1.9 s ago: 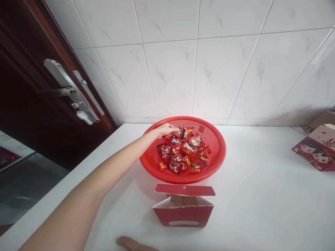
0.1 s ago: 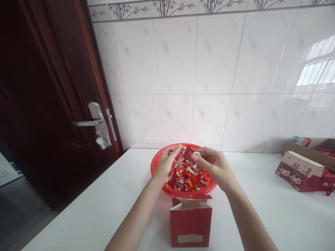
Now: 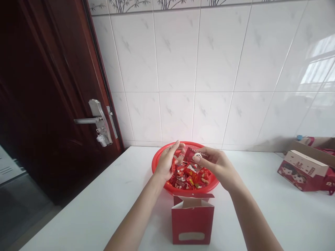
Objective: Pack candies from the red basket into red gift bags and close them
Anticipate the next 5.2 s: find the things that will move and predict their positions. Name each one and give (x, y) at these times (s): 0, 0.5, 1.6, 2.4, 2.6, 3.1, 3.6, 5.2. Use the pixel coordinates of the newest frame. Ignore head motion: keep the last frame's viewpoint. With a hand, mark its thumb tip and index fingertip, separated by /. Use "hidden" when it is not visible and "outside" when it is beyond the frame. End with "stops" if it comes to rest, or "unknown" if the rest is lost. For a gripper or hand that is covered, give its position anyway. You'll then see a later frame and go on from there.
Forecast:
red gift bag with window: (193, 221) (193, 221) (192, 218) (185, 216) (185, 216) (185, 216) (188, 216) (190, 220)
dark red candy packet with white label: (194, 156) (201, 192) hidden hidden hidden hidden hidden hidden
small red and yellow candy: hidden hidden hidden (188, 188) (187, 195) (189, 198) hidden hidden
red candy packet with round picture: hidden (179, 168) hidden (177, 166) (173, 165) (172, 183) (174, 176) (200, 190)
left hand: (183, 141)/(184, 148) (196, 176)/(195, 174) (189, 183)/(189, 184) (182, 150)/(187, 153) (177, 157)/(183, 149) (183, 196)/(182, 195) (189, 183)/(186, 188) (191, 197)/(182, 202)
right hand: (193, 156)/(191, 159) (202, 194)/(198, 195) (197, 186)/(191, 193) (193, 188)/(199, 196) (198, 195)/(207, 204) (199, 196)/(207, 206) (193, 186)/(196, 198) (202, 189)/(210, 190)

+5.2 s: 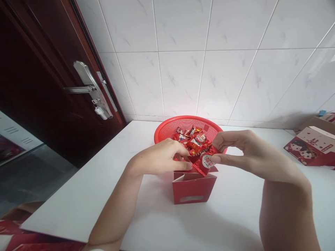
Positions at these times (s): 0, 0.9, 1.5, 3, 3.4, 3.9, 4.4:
red gift bag with window: (193, 188) (191, 184) (190, 183) (191, 151) (196, 151) (200, 152) (217, 133)
left hand: (194, 168)/(184, 172) (180, 174)/(193, 166) (180, 169)/(196, 163) (183, 124)/(184, 115) (185, 125)/(185, 123) (188, 127)/(190, 123) (192, 125)/(188, 113)
right hand: (208, 160)/(217, 162) (202, 158)/(209, 163) (195, 161)/(191, 165) (202, 126)/(206, 128) (213, 115)/(210, 132) (208, 120)/(211, 133) (236, 111)/(236, 116)

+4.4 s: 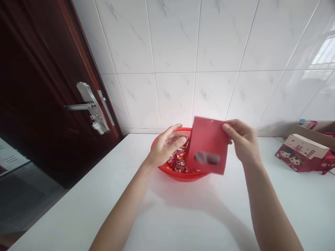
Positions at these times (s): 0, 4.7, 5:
red gift bag with window: (209, 145) (293, 156) (293, 156)
left hand: (186, 138)/(183, 127) (175, 181)/(176, 182) (172, 198)/(177, 201)

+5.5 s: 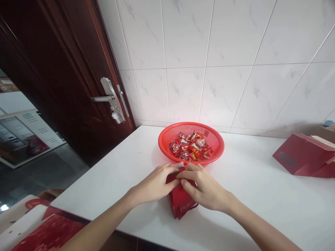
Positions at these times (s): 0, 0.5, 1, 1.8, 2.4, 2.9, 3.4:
left hand: (180, 179)/(184, 178) (184, 186)/(189, 175) (168, 184)/(182, 167) (166, 191)/(177, 169) (168, 157)/(170, 156) (176, 156)/(178, 161) (177, 179)/(180, 183)
right hand: (185, 180)/(180, 188) (186, 180)/(193, 187) (199, 205)/(200, 189) (197, 212)/(201, 189) (197, 202)/(190, 172) (198, 179)/(203, 182) (192, 188)/(191, 192)

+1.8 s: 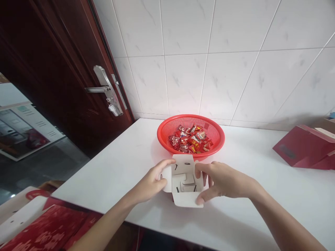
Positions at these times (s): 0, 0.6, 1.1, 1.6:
left hand: (165, 183)/(176, 161) (166, 150)/(169, 149) (175, 148)/(177, 153) (176, 172)/(179, 175)
right hand: (196, 202)/(200, 181) (196, 194)/(189, 165) (197, 171)/(203, 174) (191, 180)/(190, 184)

